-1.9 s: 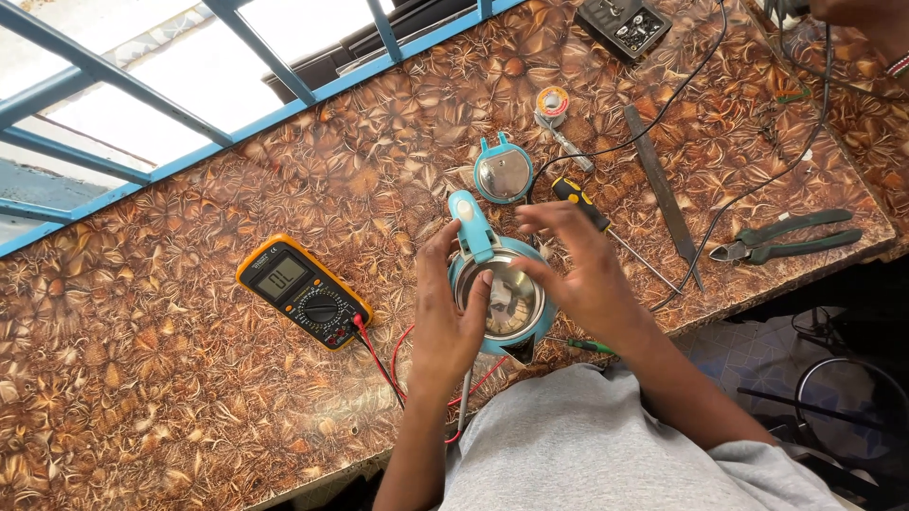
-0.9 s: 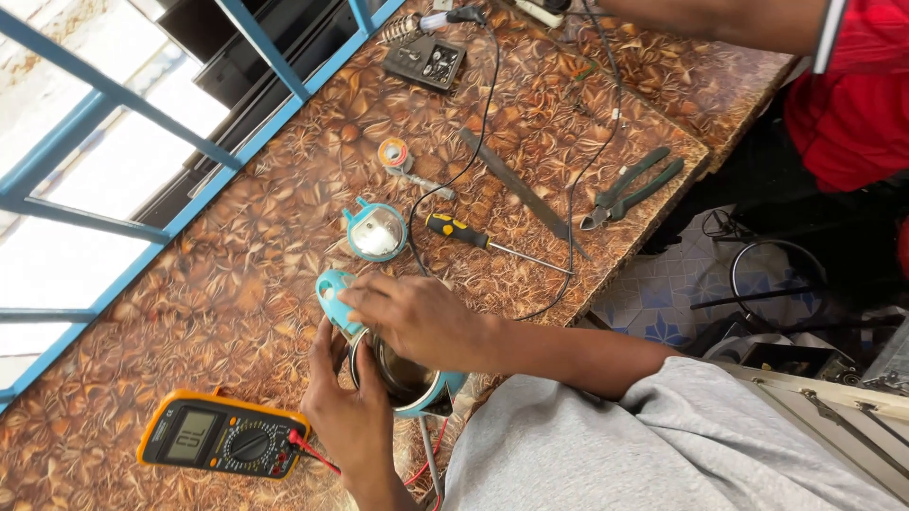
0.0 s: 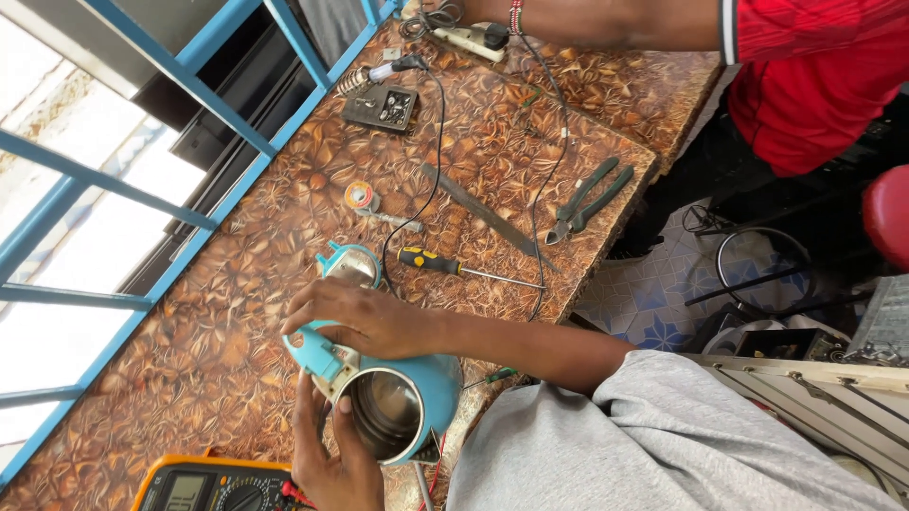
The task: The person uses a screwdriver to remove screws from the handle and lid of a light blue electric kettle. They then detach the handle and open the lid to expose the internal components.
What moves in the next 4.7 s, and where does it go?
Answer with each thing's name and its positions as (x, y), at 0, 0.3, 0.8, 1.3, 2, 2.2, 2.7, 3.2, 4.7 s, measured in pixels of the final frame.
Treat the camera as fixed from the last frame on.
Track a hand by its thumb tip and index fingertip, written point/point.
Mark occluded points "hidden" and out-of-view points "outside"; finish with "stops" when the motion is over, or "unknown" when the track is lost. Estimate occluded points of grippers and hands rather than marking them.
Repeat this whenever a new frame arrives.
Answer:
light blue electric kettle: (398, 397) (405, 405) (411, 415) (413, 418) (409, 432) (404, 432) (404, 435) (400, 447) (375, 446)
curved light blue handle cover: (310, 348) (317, 318) (374, 240) (560, 202) (530, 196) (509, 194) stops
small white plastic piece: hidden hidden (501, 318) (501, 318) (501, 318) (501, 318) (495, 321) (483, 309) (473, 265)
left hand: (340, 402)/(302, 377) (356, 428)/(303, 398) (347, 459)/(309, 435) (351, 457)/(313, 434) (343, 450)/(337, 413) (336, 446)/(344, 415) (334, 449)/(340, 422) (324, 473)/(326, 445) (284, 414)/(291, 409)
right hand: (315, 335)/(287, 334) (309, 311)/(297, 309) (374, 217)/(363, 215) (608, 179)/(603, 174) (564, 199)/(593, 164) (577, 207)/(597, 171) (502, 321)/(499, 312) (486, 317)/(484, 307) (395, 428)/(379, 393)

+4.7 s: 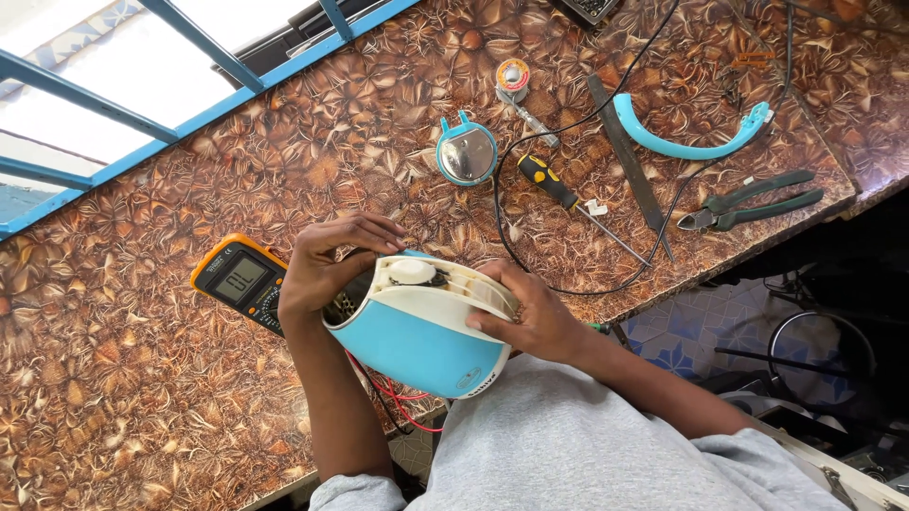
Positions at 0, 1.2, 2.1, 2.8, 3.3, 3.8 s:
light blue electric kettle: (426, 326) (445, 214) (437, 221) (431, 243) (411, 256) (336, 230)
grey test probe with red lead: hidden (428, 369) (277, 371) (359, 354) (345, 315) (281, 295)
left hand: (386, 257)/(393, 256) (413, 325)/(405, 343) (286, 351)/(291, 352) (397, 331)/(396, 295) (384, 299)/(393, 276) (303, 279)/(313, 251)
right hand: (474, 324)/(470, 284) (489, 231)/(481, 195) (485, 235)/(477, 194) (451, 296)/(444, 236) (492, 299)/(482, 266) (552, 303)/(552, 289)

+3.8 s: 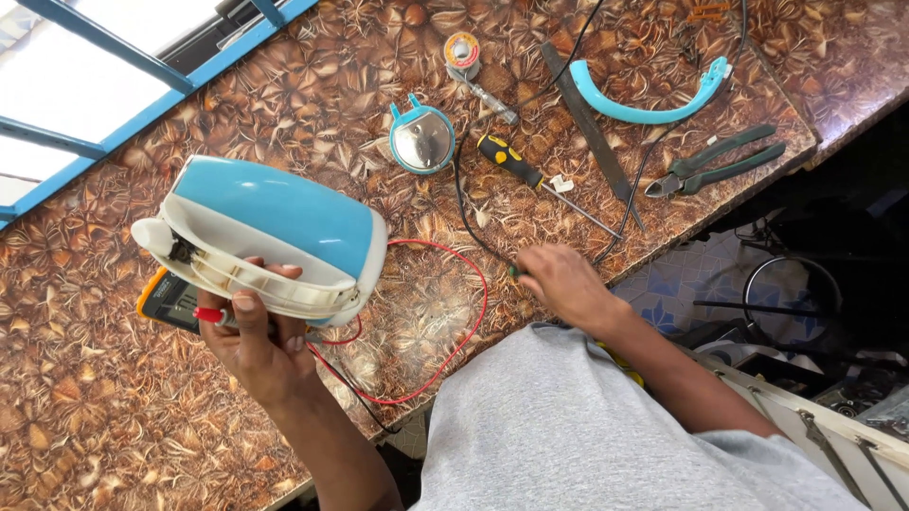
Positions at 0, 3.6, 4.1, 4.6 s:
light blue electric kettle: (273, 238) (339, 251) (327, 240) (316, 231)
grey test probe with red lead: (219, 317) (314, 293) (303, 292) (294, 292)
black multimeter lead: (362, 402) hidden (439, 363) (452, 367)
left hand: (240, 298)/(252, 264) (344, 273)/(349, 254) unknown
right hand: (522, 284)/(520, 270) (360, 370)/(345, 357) (368, 344)/(350, 335) (412, 353)/(366, 322)

